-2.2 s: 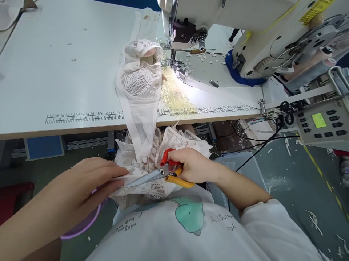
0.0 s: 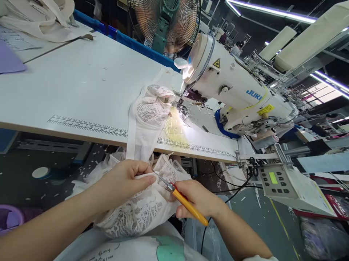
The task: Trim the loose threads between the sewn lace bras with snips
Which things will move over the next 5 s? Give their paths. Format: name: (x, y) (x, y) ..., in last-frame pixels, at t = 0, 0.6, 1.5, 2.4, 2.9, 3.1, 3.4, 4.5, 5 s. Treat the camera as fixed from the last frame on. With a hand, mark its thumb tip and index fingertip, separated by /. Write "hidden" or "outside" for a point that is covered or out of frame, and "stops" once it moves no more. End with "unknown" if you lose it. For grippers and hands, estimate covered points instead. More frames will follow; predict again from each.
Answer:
scissors with red and yellow handles: (173, 189) (171, 191) (161, 185) (144, 187) (146, 237) (160, 224) (170, 213) (165, 205) (162, 211)
white lace bra: (139, 209) (136, 209) (128, 209) (123, 209) (109, 232) (113, 225) (112, 228) (119, 206) (120, 207)
left hand: (157, 177)/(148, 187) (157, 179)/(144, 187) (130, 176)/(128, 177) (121, 179)/(117, 181) (81, 245)/outside (72, 249)/outside (69, 245)/outside unknown
right hand: (173, 221)/(180, 204) (169, 211)/(179, 205) (144, 211)/(162, 192) (146, 204)/(156, 198) (143, 240)/(152, 235) (144, 235)/(158, 230) (148, 230)/(159, 228) (149, 212)/(162, 209) (155, 214)/(160, 210)

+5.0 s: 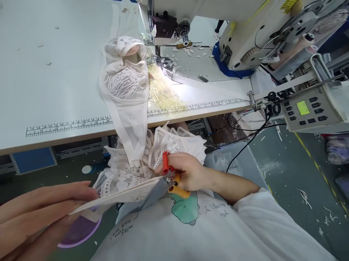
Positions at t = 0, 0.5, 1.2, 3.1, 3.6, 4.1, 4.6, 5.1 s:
scissors with red and yellow handles: (170, 181) (167, 179) (158, 171) (192, 139) (199, 138) (197, 135) stops
white lace bra: (124, 191) (123, 193) (127, 187) (140, 174) (140, 174) (145, 172) (136, 178) (140, 176)
right hand: (164, 184)/(167, 181) (168, 178)/(176, 178) (163, 180)/(172, 173) (182, 148)/(186, 145) (182, 146)/(189, 141) stops

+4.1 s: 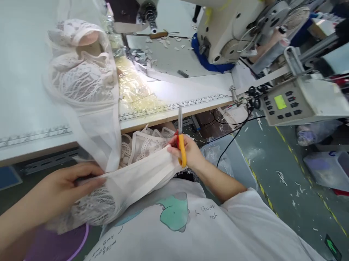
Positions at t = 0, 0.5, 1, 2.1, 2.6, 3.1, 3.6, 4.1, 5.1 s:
scissors with red and yellow handles: (181, 138) (180, 137) (180, 138) (187, 144) (179, 154) (177, 156) (192, 148) (182, 154) (174, 150)
white lace bra: (120, 190) (110, 199) (116, 195) (161, 180) (154, 177) (152, 176) (156, 174) (121, 198) (116, 205)
left hand: (109, 172)/(106, 178) (106, 179)/(102, 188) (107, 177)/(107, 176) (173, 152)/(171, 155) (156, 155)/(155, 157) (154, 152)/(150, 156) (157, 153)/(152, 156) (90, 155)/(96, 155) (85, 186)/(86, 188)
right hand: (165, 150)/(172, 144) (165, 151)/(172, 145) (164, 151)/(172, 145) (174, 155)/(182, 148) (176, 175)/(185, 158) (179, 168)/(184, 159) (181, 174)/(188, 151) (178, 163)/(188, 160) (167, 168)/(175, 160)

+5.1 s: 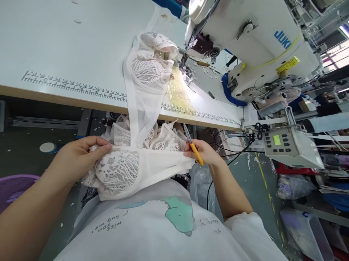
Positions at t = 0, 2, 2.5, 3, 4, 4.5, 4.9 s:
scissors with red and yellow handles: (192, 144) (220, 158) (222, 152) (218, 149) (219, 147) (206, 146) (192, 136)
white lace bra: (131, 171) (115, 195) (60, 173) (166, 152) stops
right hand: (183, 156)/(188, 153) (204, 167)/(208, 165) (208, 162)/(209, 158) (213, 153)/(214, 152) (212, 149)/(216, 151) (203, 151)/(210, 151) (184, 145)/(195, 143)

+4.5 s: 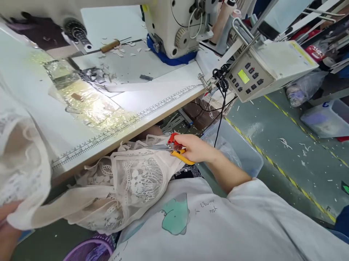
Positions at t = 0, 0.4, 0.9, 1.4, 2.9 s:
scissors with red and yellow handles: (173, 147) (143, 157) (161, 148) (161, 147) (158, 138)
white lace bra: hidden hidden (77, 181) (62, 163) (62, 163)
right hand: (174, 154)/(179, 150) (140, 175)/(152, 162) (156, 161)/(162, 156) (163, 153)/(166, 150) (162, 153)/(166, 144)

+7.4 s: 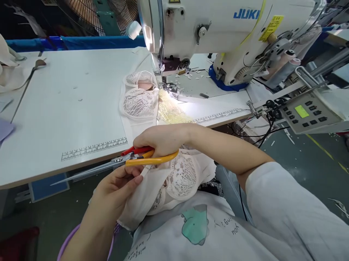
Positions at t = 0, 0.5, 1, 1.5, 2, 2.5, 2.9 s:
scissors with red and yellow handles: (127, 159) (125, 160) (128, 159) (168, 182) (161, 179) (160, 166) (194, 141)
white lace bra: (150, 187) (154, 187) (151, 190) (140, 201) (140, 205) (158, 202) (162, 193)
left hand: (144, 177)/(138, 177) (147, 173)/(139, 173) (144, 173)/(142, 171) (136, 178)/(135, 180) (138, 180)/(137, 187) (159, 181)/(162, 188) (141, 185)/(148, 185)
right hand: (150, 160)/(150, 153) (145, 164)/(148, 155) (144, 165)/(147, 157) (173, 206)/(184, 194) (162, 205)/(175, 191) (156, 186)/(164, 174) (187, 161)/(189, 155)

